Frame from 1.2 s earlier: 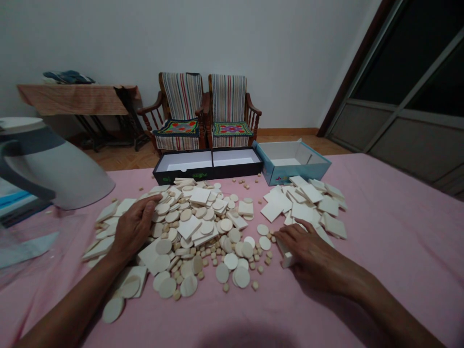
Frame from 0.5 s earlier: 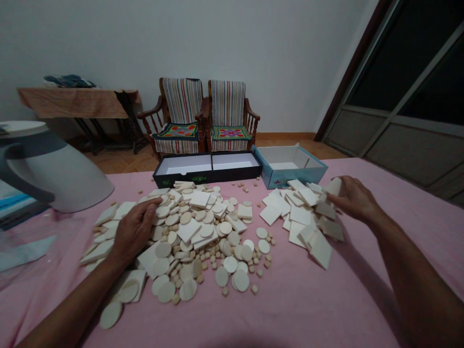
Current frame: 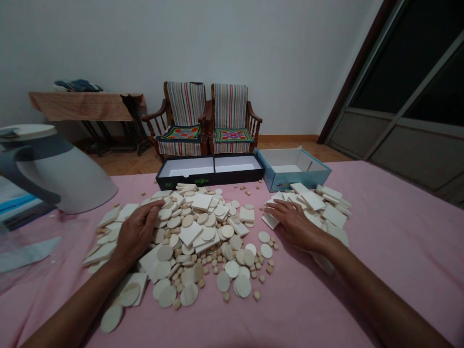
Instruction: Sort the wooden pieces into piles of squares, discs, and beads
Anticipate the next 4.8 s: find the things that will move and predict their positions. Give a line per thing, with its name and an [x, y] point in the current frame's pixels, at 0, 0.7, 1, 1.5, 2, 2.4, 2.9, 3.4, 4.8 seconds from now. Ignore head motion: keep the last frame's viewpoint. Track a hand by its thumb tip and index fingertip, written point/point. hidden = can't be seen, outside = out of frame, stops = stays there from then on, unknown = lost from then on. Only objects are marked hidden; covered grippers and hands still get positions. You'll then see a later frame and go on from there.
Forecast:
wooden square tile: [247, 216] [247, 216] [247, 216] [247, 216] [247, 218] [250, 237] [249, 236] [252, 190] hidden
right hand: [280, 224]/[264, 211] [285, 200]/[278, 195] [260, 210]/[257, 211] [252, 203]/[247, 203] [252, 213]/[250, 212] [254, 228]/[245, 221] [261, 251]/[246, 231] [257, 206]/[252, 196] unknown

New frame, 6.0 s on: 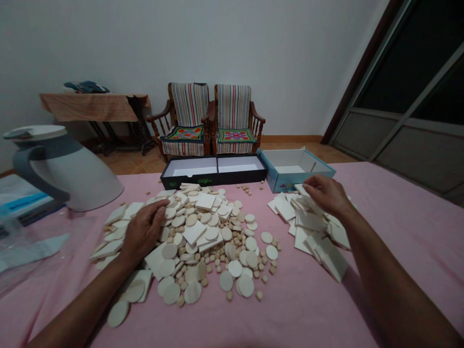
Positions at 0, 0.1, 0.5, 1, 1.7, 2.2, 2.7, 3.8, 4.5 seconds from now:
right hand: [305, 187]/[305, 187] [289, 195]/[288, 197] [254, 224]/[248, 219] [257, 241]/[246, 232] [254, 219]/[241, 219] [281, 244]/[275, 244] [282, 239]/[276, 237] [282, 244]/[277, 246] [282, 214]/[279, 215]

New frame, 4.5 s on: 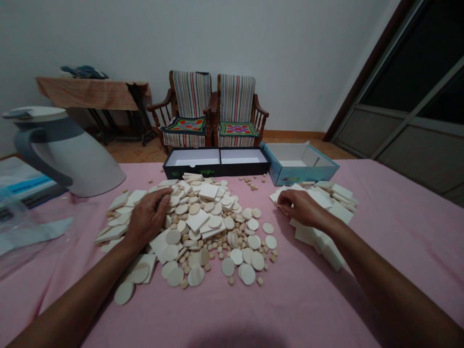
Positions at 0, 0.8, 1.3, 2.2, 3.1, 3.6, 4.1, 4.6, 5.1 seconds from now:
right hand: [284, 206]/[280, 207] [271, 207]/[269, 207] [278, 260]/[278, 261] [269, 241]/[264, 242] [276, 249]/[275, 251] [270, 214]/[268, 213] [264, 251]/[268, 255] [266, 216]/[267, 220] [271, 258]/[266, 261]

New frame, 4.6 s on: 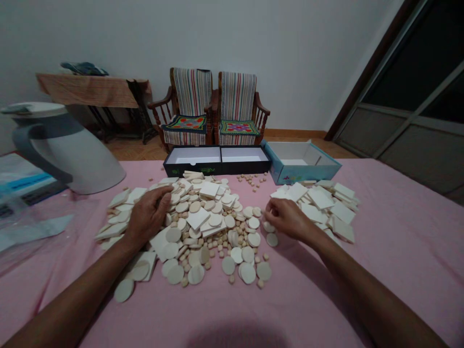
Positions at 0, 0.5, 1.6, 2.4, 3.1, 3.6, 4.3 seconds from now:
right hand: [267, 215]/[268, 218] [272, 257]/[266, 260] [253, 225]/[252, 226] [256, 222]/[252, 220] [246, 231]/[241, 230] [254, 223]/[250, 226] [253, 228]/[249, 227]

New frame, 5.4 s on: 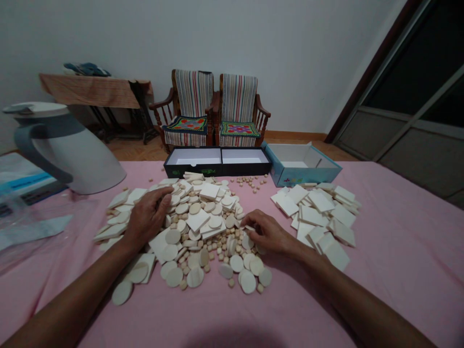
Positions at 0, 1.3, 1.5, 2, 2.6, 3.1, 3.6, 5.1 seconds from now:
heap of mixed wooden pieces: [204, 227] [193, 233] [195, 236] [194, 232] [189, 237] [192, 234] [186, 242] [186, 242]
left hand: [170, 197]/[173, 191] [169, 197]/[173, 191] [169, 197]/[173, 191] [172, 194]/[176, 190] [173, 208]/[176, 198] [171, 211]/[174, 200] stops
right hand: [253, 234]/[242, 228] [213, 285]/[222, 232] [220, 253]/[225, 218] [218, 195]/[218, 198] [205, 212]/[209, 200] [236, 235]/[239, 217] [227, 237]/[226, 221] [233, 192]/[240, 183]

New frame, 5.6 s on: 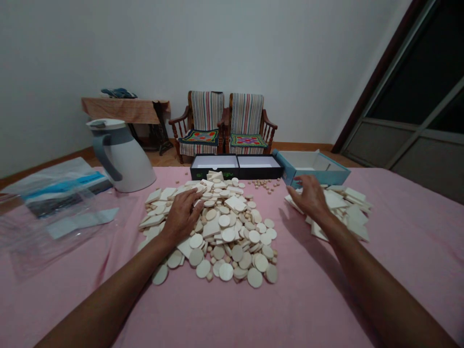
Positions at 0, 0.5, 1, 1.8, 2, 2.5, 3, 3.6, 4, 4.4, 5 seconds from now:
wooden square tile: [235, 204] [230, 201] [288, 181] hidden hidden hidden hidden hidden hidden hidden hidden
wooden square tile: [211, 228] [211, 228] [211, 228] [211, 228] [210, 228] [297, 189] hidden hidden hidden hidden hidden
wooden disc: hidden hidden hidden hidden hidden hidden hidden [264, 208] [266, 201] [255, 214] [250, 215]
right hand: [287, 188]/[292, 183] [225, 206]/[231, 198] [283, 182]/[287, 178] [232, 244]/[222, 218] [236, 229]/[221, 213] [296, 196]/[299, 181] [259, 201]/[252, 194] [265, 209]/[263, 213] [264, 203]/[261, 209] [254, 209]/[252, 215] [251, 213]/[246, 217]

